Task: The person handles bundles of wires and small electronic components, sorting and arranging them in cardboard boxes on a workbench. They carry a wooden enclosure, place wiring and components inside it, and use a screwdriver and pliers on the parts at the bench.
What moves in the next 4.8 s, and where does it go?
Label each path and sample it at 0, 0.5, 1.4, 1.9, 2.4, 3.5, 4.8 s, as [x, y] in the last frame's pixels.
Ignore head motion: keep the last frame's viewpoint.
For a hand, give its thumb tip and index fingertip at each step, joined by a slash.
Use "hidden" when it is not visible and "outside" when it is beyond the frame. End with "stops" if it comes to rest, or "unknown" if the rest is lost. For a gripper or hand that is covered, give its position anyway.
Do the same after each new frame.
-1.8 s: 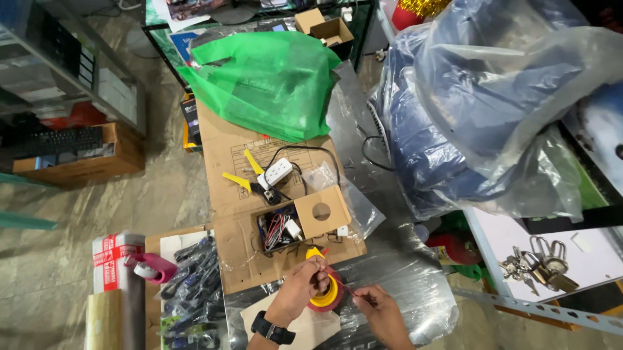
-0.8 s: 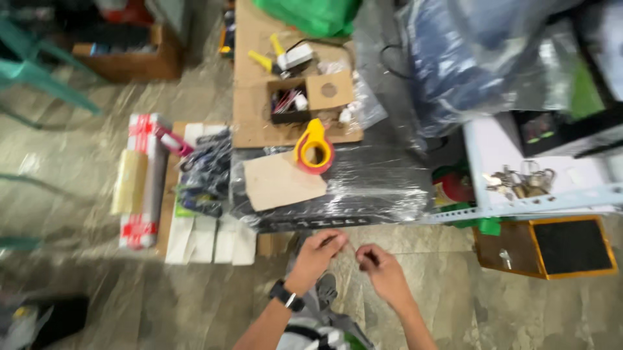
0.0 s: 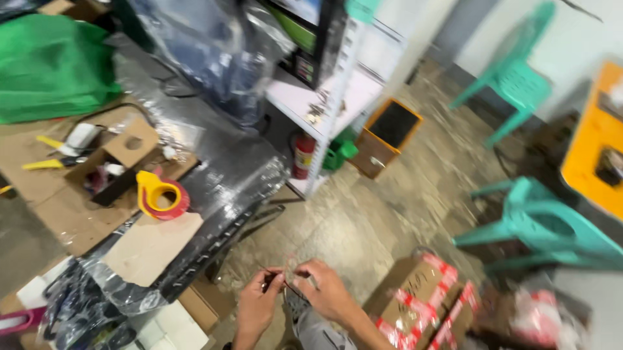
thin red wire bundle with connectors: [289, 276] [321, 305] [395, 217] [432, 159] [436, 129] [397, 141] [385, 145]
left hand: [281, 276]/[282, 272] [318, 302]/[315, 288] [395, 221]/[392, 222] [435, 158]/[433, 159] [433, 127]/[431, 127] [389, 173]/[385, 171] [369, 169]/[360, 165]
right hand: [296, 281]/[297, 273] [325, 301]/[327, 299] [400, 210]/[395, 209] [432, 162]/[424, 161] [445, 116]/[441, 120] [397, 143]/[395, 139] [389, 150]/[383, 141]

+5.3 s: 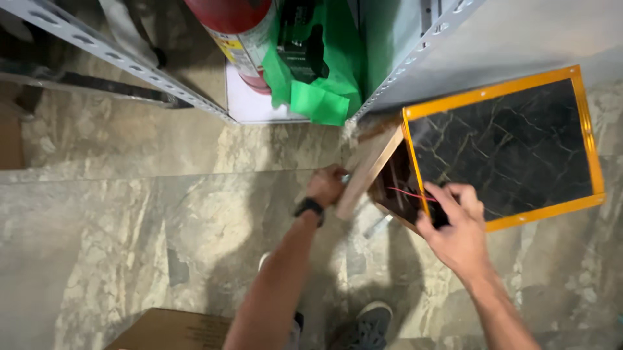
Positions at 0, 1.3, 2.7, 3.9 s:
thin red wire bundle with connectors: [424, 198] [499, 257] [447, 280] [486, 226]
black wooden enclosure with orange trim: [487, 156] [488, 188] [476, 198] [476, 198]
plywood door panel with handwriting: [368, 170] [360, 207] [347, 167] [347, 167]
left hand: [343, 175]/[347, 171] [360, 194]/[366, 188] [431, 216]/[420, 196] [420, 205]/[425, 193]
right hand: [422, 217]/[429, 188] [518, 277]/[514, 221] [444, 277]/[433, 251] [457, 232]/[450, 223]

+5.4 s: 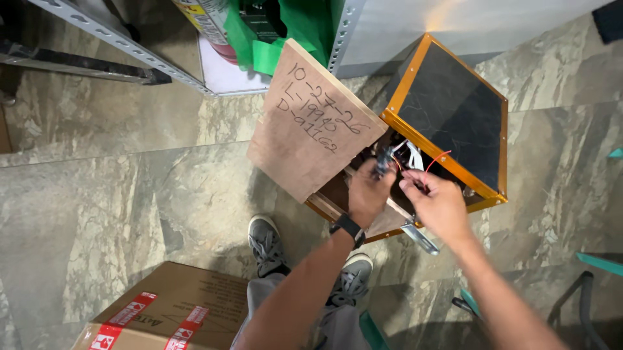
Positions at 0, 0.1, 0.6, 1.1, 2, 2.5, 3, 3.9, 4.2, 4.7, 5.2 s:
thin red wire bundle with connectors: [426, 172] [431, 170] [419, 161] [408, 163] [407, 166] [388, 206] [415, 166] [437, 169] [438, 181] [427, 181] [427, 182]
left hand: [393, 170]/[392, 168] [394, 175]/[389, 171] [393, 181]/[392, 172] [399, 177]/[400, 176] [365, 173]/[370, 171] [371, 170]/[378, 168] [380, 181]/[378, 162] [406, 174]/[407, 168] [406, 182]/[406, 171] [401, 181]/[398, 173] [406, 180]/[412, 171]
right hand: [404, 183]/[407, 174] [401, 177]/[407, 170] [397, 177]/[406, 169] [405, 182]/[403, 158] [403, 189]/[399, 160] [382, 200]/[384, 182] [395, 173]/[396, 169] [408, 169]/[405, 174] [420, 170]/[417, 175] [421, 173]/[417, 178] [421, 173]/[417, 173]

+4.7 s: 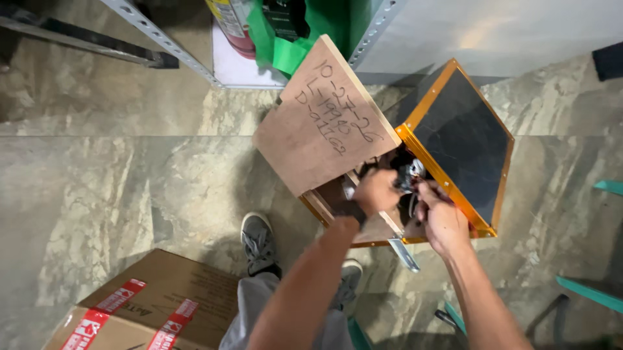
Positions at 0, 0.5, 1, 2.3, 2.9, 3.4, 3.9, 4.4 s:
thin red wire bundle with connectors: [430, 194] [430, 196] [425, 194] [478, 221] [453, 205] [446, 194] [520, 182] [523, 230]
plywood door panel with handwriting: [323, 119] [323, 119] [323, 119] [323, 119] [323, 119] [323, 119] [323, 119] [374, 112]
left hand: [404, 192]/[401, 184] [409, 191]/[415, 183] [410, 191]/[409, 186] [409, 188]/[405, 177] [416, 187]/[418, 178] [405, 189]/[411, 185] [391, 203]/[395, 192] [361, 162]/[366, 145]
right hand: [424, 186]/[420, 190] [424, 186]/[421, 185] [429, 189]/[421, 188] [471, 204]/[462, 208] [456, 194]/[446, 198] [417, 201]/[415, 212] [501, 182]/[499, 184] [495, 219]/[481, 215]

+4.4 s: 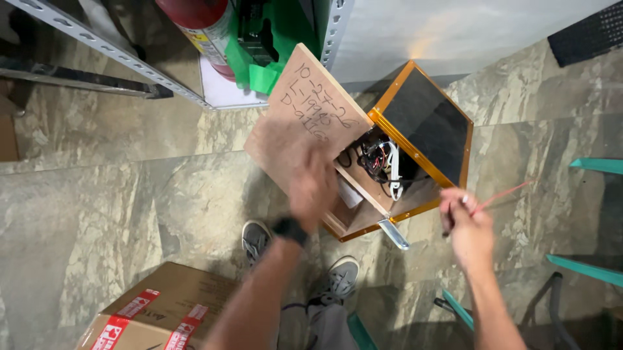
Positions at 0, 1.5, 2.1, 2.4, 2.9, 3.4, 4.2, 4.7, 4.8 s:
thin red wire bundle with connectors: [477, 206] hidden [413, 241] [412, 241] [390, 229] [492, 161] [432, 198] [443, 177] [450, 174]
black wooden enclosure with orange trim: [401, 154] [401, 154] [401, 154] [401, 154] [401, 147] [394, 157] [402, 152] [425, 124] [424, 122]
plywood door panel with handwriting: [305, 119] [349, 225] [376, 194] [381, 178] [379, 179] [365, 202] [337, 175] [356, 157] [358, 159]
left hand: [330, 161]/[331, 146] [379, 173]/[382, 160] [398, 168]/[402, 150] [395, 176]/[425, 134] [417, 153]/[414, 136] [377, 151]/[326, 142] [357, 124]/[350, 100] [363, 108]/[355, 92] [362, 111]/[348, 89]
right hand: [453, 199]/[442, 197] [372, 234]/[374, 216] [397, 236]/[393, 232] [399, 235]/[394, 233] [394, 221]/[384, 214] [486, 157]/[473, 158] [424, 194]/[433, 179] [438, 174]/[451, 166] [447, 172]/[452, 166]

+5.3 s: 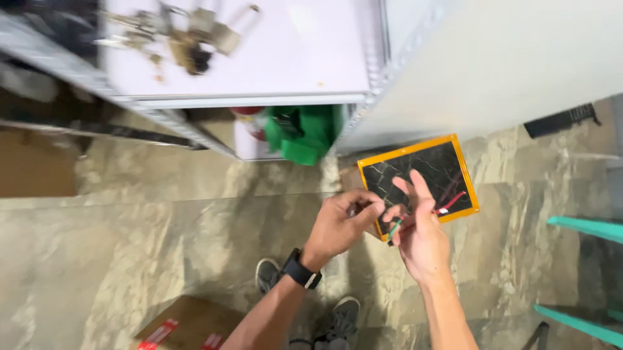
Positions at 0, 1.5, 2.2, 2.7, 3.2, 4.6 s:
thin red wire bundle with connectors: [428, 214] hidden hidden outside outside hidden

